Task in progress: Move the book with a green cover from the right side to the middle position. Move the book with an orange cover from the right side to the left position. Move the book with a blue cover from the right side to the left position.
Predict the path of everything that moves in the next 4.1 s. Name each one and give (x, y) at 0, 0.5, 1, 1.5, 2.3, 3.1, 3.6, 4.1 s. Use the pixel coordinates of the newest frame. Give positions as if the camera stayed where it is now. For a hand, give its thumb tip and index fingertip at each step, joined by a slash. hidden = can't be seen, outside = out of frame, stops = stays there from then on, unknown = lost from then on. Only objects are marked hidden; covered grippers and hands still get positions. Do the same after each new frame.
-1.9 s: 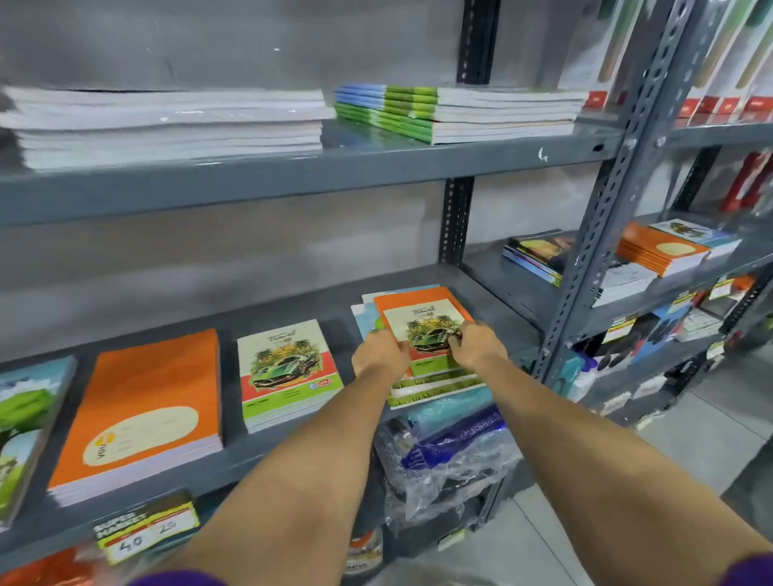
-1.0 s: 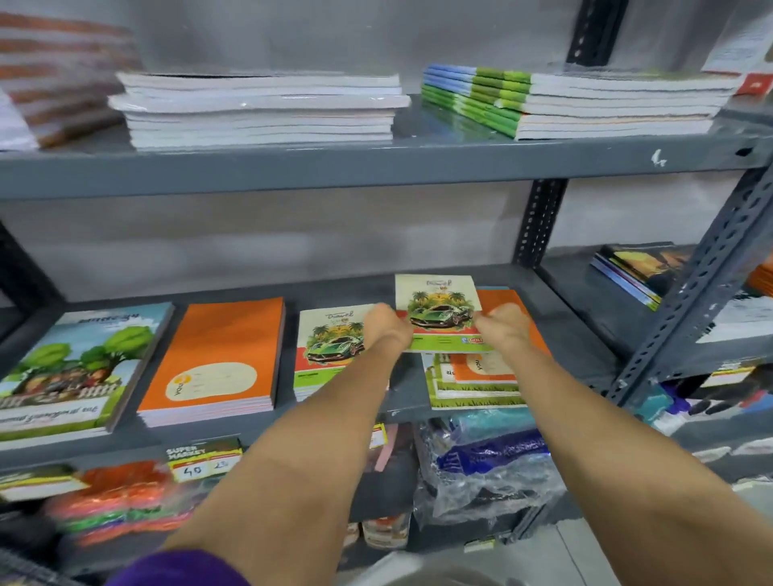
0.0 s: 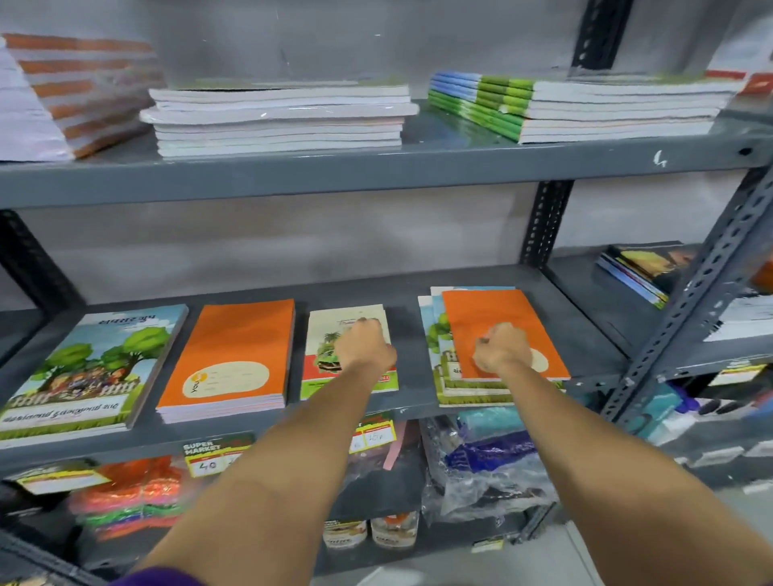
orange notebook: (498, 324) (511, 332) (436, 289) (235, 336) (228, 356) stops
blue book with cartoon trees: (442, 335) (442, 335) (442, 335) (442, 335) (442, 335) (502, 317) (376, 277) (117, 338)
left hand: (388, 350)/(382, 344) (472, 338)/(473, 348) (383, 294)/(387, 295) (195, 346)/(201, 344) (299, 321)/(304, 316) (447, 325)/(441, 323) (320, 286)/(316, 286) (57, 343)/(51, 350)
right hand: (487, 344)/(494, 347) (559, 351)/(567, 360) (480, 291)/(485, 303) (285, 341)/(290, 354) (432, 334)/(443, 334) (548, 330)/(554, 346) (426, 281)/(428, 290) (183, 331)/(183, 347)

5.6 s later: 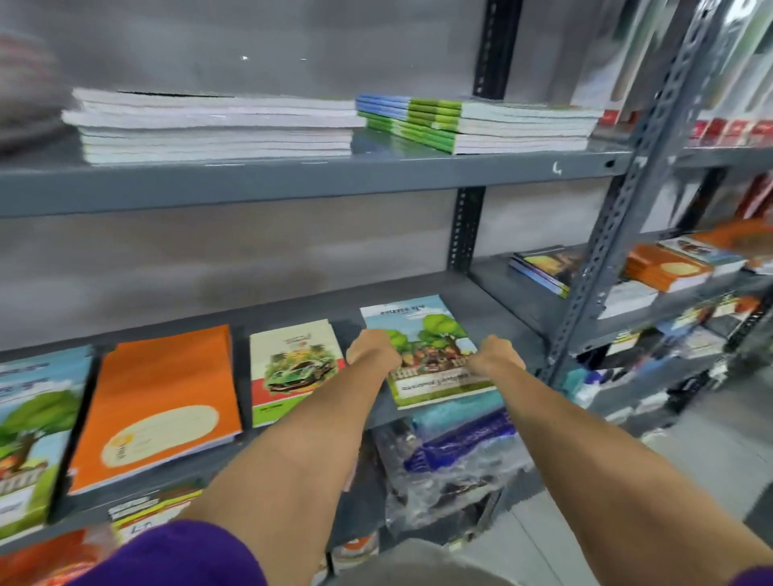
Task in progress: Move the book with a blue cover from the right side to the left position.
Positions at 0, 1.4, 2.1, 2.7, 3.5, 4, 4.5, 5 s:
blue book with cartoon trees: (18, 435) (18, 435) (18, 435) (18, 435) (24, 367) hidden hidden hidden
blue book with cartoon trees: (426, 348) (31, 406) (1, 455) outside outside outside stops
left hand: (388, 361)/(380, 358) outside outside outside outside outside outside outside
right hand: (472, 365)/(482, 366) (80, 407)/(100, 416) (23, 459)/(56, 458) (28, 421)/(39, 454) outside/(6, 424) outside/(15, 421) outside/(21, 418) outside/(50, 425)

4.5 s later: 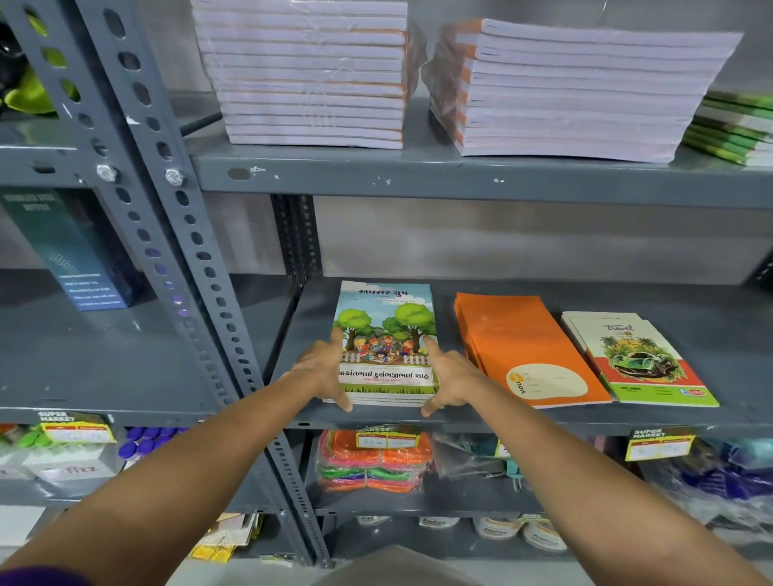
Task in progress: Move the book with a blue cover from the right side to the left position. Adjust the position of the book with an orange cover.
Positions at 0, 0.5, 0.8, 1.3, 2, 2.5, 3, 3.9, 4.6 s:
orange notebook: (528, 349) (528, 349) (528, 349) (528, 349) (516, 352) (515, 349) (509, 340) (512, 340) (516, 338)
left hand: (352, 411)/(344, 331) (364, 415)/(338, 351) (338, 343)/(334, 364) (332, 363)/(332, 370) (488, 342)/(473, 352) (510, 334)/(483, 348) (508, 404)/(485, 334) (508, 409)/(482, 336) (517, 376)/(499, 367)
right hand: (420, 414)/(422, 337) (416, 418)/(437, 348) (407, 362)/(435, 368) (433, 361)/(435, 370) (563, 355)/(576, 356) (550, 364)/(564, 359) (559, 411)/(549, 340) (558, 413)/(551, 340) (570, 379)/(553, 365)

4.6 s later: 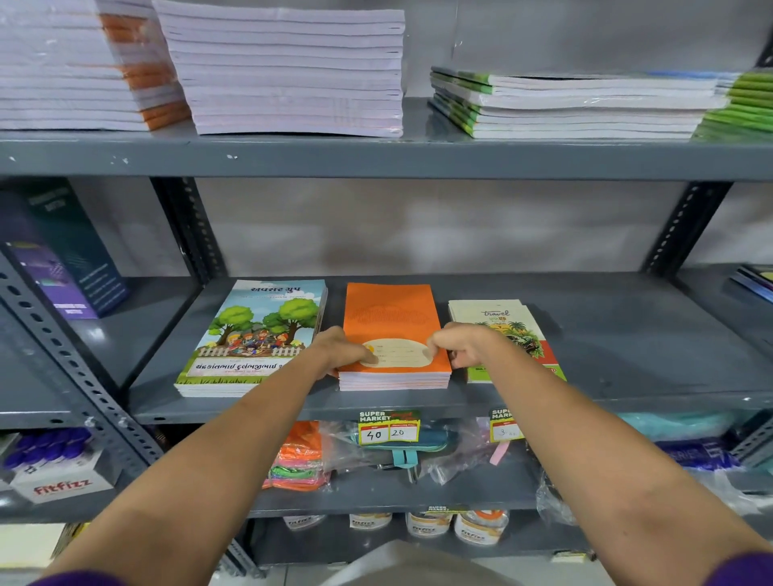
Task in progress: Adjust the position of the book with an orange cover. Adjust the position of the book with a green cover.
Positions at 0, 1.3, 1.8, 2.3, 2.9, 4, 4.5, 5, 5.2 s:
left hand: (376, 362)/(363, 354) (468, 334)/(468, 345) (504, 396)/(460, 333) (483, 385)/(468, 320) (498, 386)/(468, 327) (490, 330)/(460, 288) (458, 268)/(442, 175) (477, 308)/(458, 183) (502, 324)/(488, 222)
right hand: (429, 362)/(418, 349) (532, 343)/(542, 348) (535, 396)/(531, 364) (539, 391)/(537, 363) (535, 394)/(538, 344) (549, 363)/(556, 309) (602, 308)/(610, 252) (655, 334)/(679, 253) (631, 336)/(651, 273)

